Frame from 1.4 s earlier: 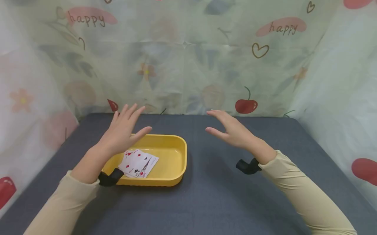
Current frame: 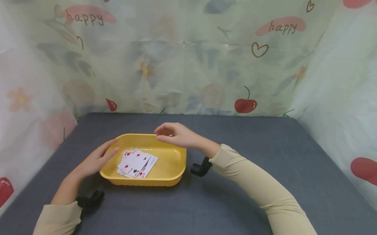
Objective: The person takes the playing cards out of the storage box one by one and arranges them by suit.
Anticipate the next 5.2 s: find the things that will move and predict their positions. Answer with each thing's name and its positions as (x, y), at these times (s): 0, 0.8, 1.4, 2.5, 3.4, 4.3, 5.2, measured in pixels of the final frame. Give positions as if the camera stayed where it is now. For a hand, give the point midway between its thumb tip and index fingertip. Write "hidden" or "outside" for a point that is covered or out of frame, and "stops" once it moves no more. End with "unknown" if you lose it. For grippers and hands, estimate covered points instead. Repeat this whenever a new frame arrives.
two of diamonds playing card: (133, 161) (133, 161) (133, 161) (132, 165) (129, 164) (156, 139) (198, 124)
right hand: (158, 136) (140, 140) (140, 150) (141, 154) (140, 156) (160, 130) (202, 116)

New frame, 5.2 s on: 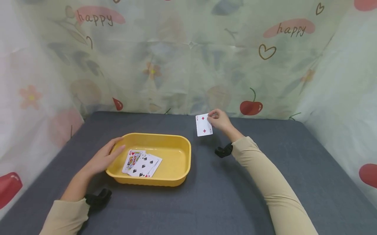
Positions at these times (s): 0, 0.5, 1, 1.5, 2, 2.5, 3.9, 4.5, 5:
two of diamonds playing card: (204, 125) (205, 131) (204, 133) stops
right hand: (208, 117) (207, 124) (208, 126) (207, 126) (188, 122) (170, 125) (143, 154) (146, 160) (149, 160)

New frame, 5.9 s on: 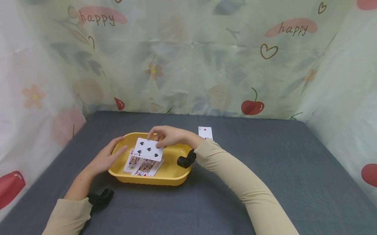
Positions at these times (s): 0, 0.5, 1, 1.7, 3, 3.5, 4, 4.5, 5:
five of spades playing card: (148, 149) (161, 142) (178, 132) (212, 125) (222, 135) stops
right hand: (154, 142) (167, 137) (183, 130) (216, 125) (228, 132) (210, 129) (181, 129) (157, 140) (144, 152)

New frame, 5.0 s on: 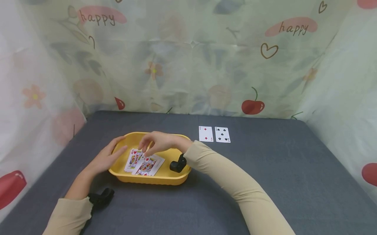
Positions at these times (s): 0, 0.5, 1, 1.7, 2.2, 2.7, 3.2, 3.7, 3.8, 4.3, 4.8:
queen of diamonds playing card: (146, 165) (146, 165) (146, 165) (147, 166) (150, 166) (152, 161) (154, 149) (175, 134) (180, 133) (202, 135) (210, 146)
right hand: (145, 151) (143, 158) (145, 162) (150, 162) (153, 159) (154, 152) (158, 141) (177, 127) (182, 127) (204, 131) (212, 141)

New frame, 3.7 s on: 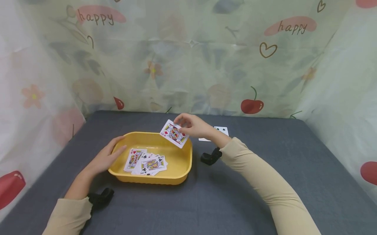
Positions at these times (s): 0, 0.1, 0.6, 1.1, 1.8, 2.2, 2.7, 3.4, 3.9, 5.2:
queen of diamonds playing card: (174, 134) (180, 132) (201, 134) (209, 146) (207, 151) stops
right hand: (177, 127) (182, 126) (203, 130) (211, 141) (211, 147) (208, 141) (188, 136) (154, 146) (152, 155) (155, 152)

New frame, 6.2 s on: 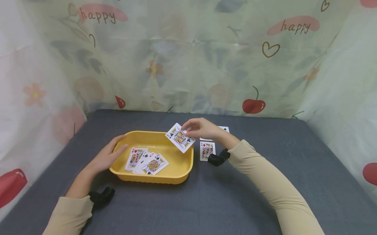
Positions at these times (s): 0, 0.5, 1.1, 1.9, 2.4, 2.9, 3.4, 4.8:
king of clubs playing card: (180, 138) (201, 132) (230, 126) (240, 133) (239, 136) stops
right hand: (184, 132) (205, 127) (234, 123) (244, 130) (242, 129) (209, 126) (177, 131) (153, 161)

